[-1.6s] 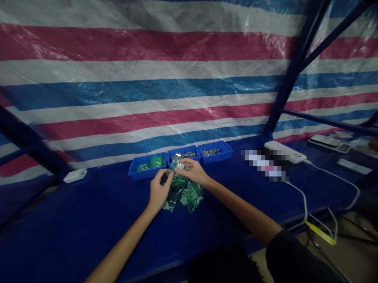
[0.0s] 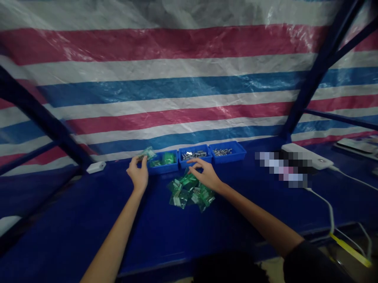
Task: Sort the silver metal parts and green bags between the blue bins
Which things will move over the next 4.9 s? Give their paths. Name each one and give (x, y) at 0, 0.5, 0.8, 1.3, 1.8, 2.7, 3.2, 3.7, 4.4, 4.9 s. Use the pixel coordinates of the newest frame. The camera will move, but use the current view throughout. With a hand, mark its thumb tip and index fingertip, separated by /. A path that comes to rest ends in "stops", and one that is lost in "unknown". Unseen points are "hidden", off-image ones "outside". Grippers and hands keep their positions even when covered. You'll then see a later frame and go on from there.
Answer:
green bag of small parts: (148, 154) (154, 160) (157, 163) hidden hidden hidden hidden hidden hidden hidden
green bag of small parts: hidden (187, 178) (188, 177) (190, 173) (181, 173) (152, 160) (152, 160) (155, 162) stops
green bag of small parts: (178, 199) (178, 199) (178, 199) (178, 199) (178, 199) (178, 199) (180, 198) (178, 191) (179, 171) (185, 168)
left hand: (146, 157)/(144, 156) (149, 162)/(150, 154) (155, 163)/(155, 158) (173, 170)/(174, 167) (182, 172)/(178, 172) (148, 162)/(147, 158) (147, 162)/(146, 155) (145, 162)/(143, 153) (175, 169)/(177, 165) (183, 173)/(184, 172)
right hand: (190, 169)/(187, 163) (192, 170)/(189, 163) (189, 178)/(190, 171) (190, 179)/(191, 172) (186, 173)/(186, 169) (184, 185)/(180, 180) (181, 207)/(179, 192) (181, 201)/(176, 186) (186, 172)/(183, 167) (188, 170)/(188, 172)

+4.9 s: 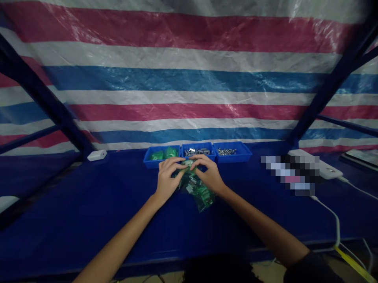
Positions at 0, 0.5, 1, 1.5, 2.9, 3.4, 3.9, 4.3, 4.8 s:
green bag of small parts: (188, 164) (154, 153) hidden hidden hidden hidden hidden hidden hidden
green bag of small parts: hidden (190, 174) (191, 176) (193, 171) (150, 154) (154, 157) hidden hidden hidden
green bag of small parts: hidden (192, 187) (192, 187) (192, 187) (192, 187) (192, 187) (193, 183) (190, 171) (188, 170)
left hand: (186, 169)/(187, 168) (148, 151)/(151, 145) (157, 156)/(158, 155) (165, 160)/(167, 158) (148, 153)/(147, 150) (154, 155)/(152, 148) (162, 158)/(164, 157) (187, 171)/(187, 166) (186, 170)/(188, 169)
right hand: (192, 167)/(191, 169) (196, 160)/(192, 158) (186, 184)/(190, 173) (193, 177)/(193, 165) (189, 172)/(187, 164) (186, 181)/(188, 175) (187, 188)/(190, 179) (190, 167)/(191, 164) (191, 167)/(189, 167)

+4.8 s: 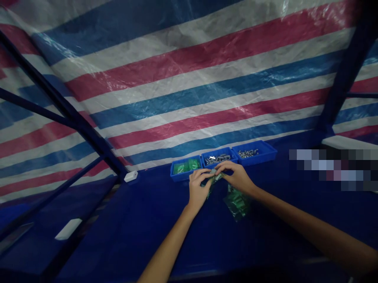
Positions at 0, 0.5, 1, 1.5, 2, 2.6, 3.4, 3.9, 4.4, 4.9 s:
green bag of small parts: (214, 177) (180, 164) (181, 158) hidden hidden hidden hidden hidden hidden hidden
green bag of small parts: (205, 190) (205, 190) (205, 190) (205, 190) (210, 196) (211, 182) (192, 165) (193, 158) (193, 163) hidden
left hand: (213, 177)/(215, 175) (181, 158)/(183, 158) (179, 158)/(183, 153) (182, 162)/(184, 158) (212, 192)/(205, 187) (209, 182)/(206, 181) (193, 165)/(191, 169) (190, 155)/(195, 153) (194, 157)/(196, 157) (195, 157)/(196, 155)
right hand: (217, 173)/(215, 173) (216, 171)/(213, 169) (219, 167)/(216, 168) (218, 176)/(216, 179) (216, 183)/(214, 182) (212, 183)/(212, 180) (214, 177)/(210, 168) (215, 175)/(212, 175) (220, 172)/(219, 175) (232, 190)/(234, 182)

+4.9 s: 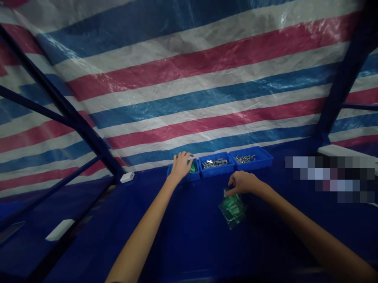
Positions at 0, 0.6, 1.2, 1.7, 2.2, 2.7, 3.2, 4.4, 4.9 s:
green bag of small parts: (229, 193) (217, 180) (205, 184) (186, 162) (190, 164) (193, 163) hidden hidden hidden
green bag of small parts: hidden (232, 209) (232, 209) (232, 209) (232, 209) (232, 209) (232, 207) (209, 184) (185, 168)
left hand: (192, 160)/(194, 158) (211, 181)/(210, 177) (207, 186)/(204, 186) (189, 162)/(185, 156) (193, 163)/(189, 156) (196, 165)/(190, 158) (194, 164)/(192, 160) (212, 185)/(209, 183) (187, 168)/(182, 170)
right hand: (227, 195)/(230, 188) (214, 178)/(214, 174) (211, 184)/(208, 180) (214, 178)/(211, 174) (217, 174)/(213, 172) (217, 181)/(217, 181) (232, 205)/(226, 194) (213, 182)/(210, 182) (212, 182)/(208, 173)

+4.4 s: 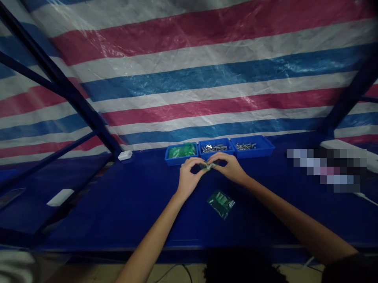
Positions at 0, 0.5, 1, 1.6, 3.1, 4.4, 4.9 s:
green bag of small parts: (206, 167) (183, 149) (186, 147) hidden hidden hidden hidden
green bag of small parts: (221, 204) (221, 204) (221, 204) (218, 202) (173, 148) (186, 147) (189, 149)
left hand: (209, 168)/(206, 166) (186, 150)/(180, 151) (188, 148)/(186, 143) (194, 150)/(194, 147) (168, 146)/(164, 143) (187, 146)/(186, 141) (189, 150)/(191, 145)
right hand: (210, 165)/(208, 164) (210, 165)/(206, 157) (210, 169)/(206, 166) (216, 209)/(212, 194) (213, 156)/(213, 150) (214, 157)/(211, 155) (214, 159)/(210, 155)

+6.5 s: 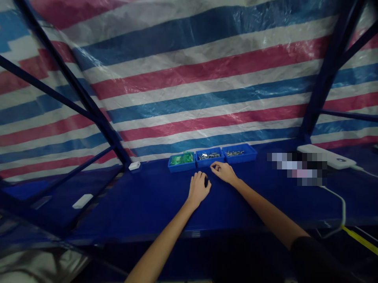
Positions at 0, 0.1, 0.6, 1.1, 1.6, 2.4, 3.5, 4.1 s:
left hand: (209, 181)/(208, 180) (207, 180)/(206, 180) (200, 179)/(196, 177) (199, 178)/(196, 176) (200, 179)/(198, 174) (196, 177)/(189, 172) (198, 176)/(196, 177) (201, 179)/(199, 182)
right hand: (212, 168)/(211, 168) (217, 165)/(215, 164) (231, 163)/(232, 158) (240, 158)/(239, 154) (235, 161)/(237, 152) (236, 168)/(236, 163) (237, 171)/(233, 170) (239, 163)/(240, 152)

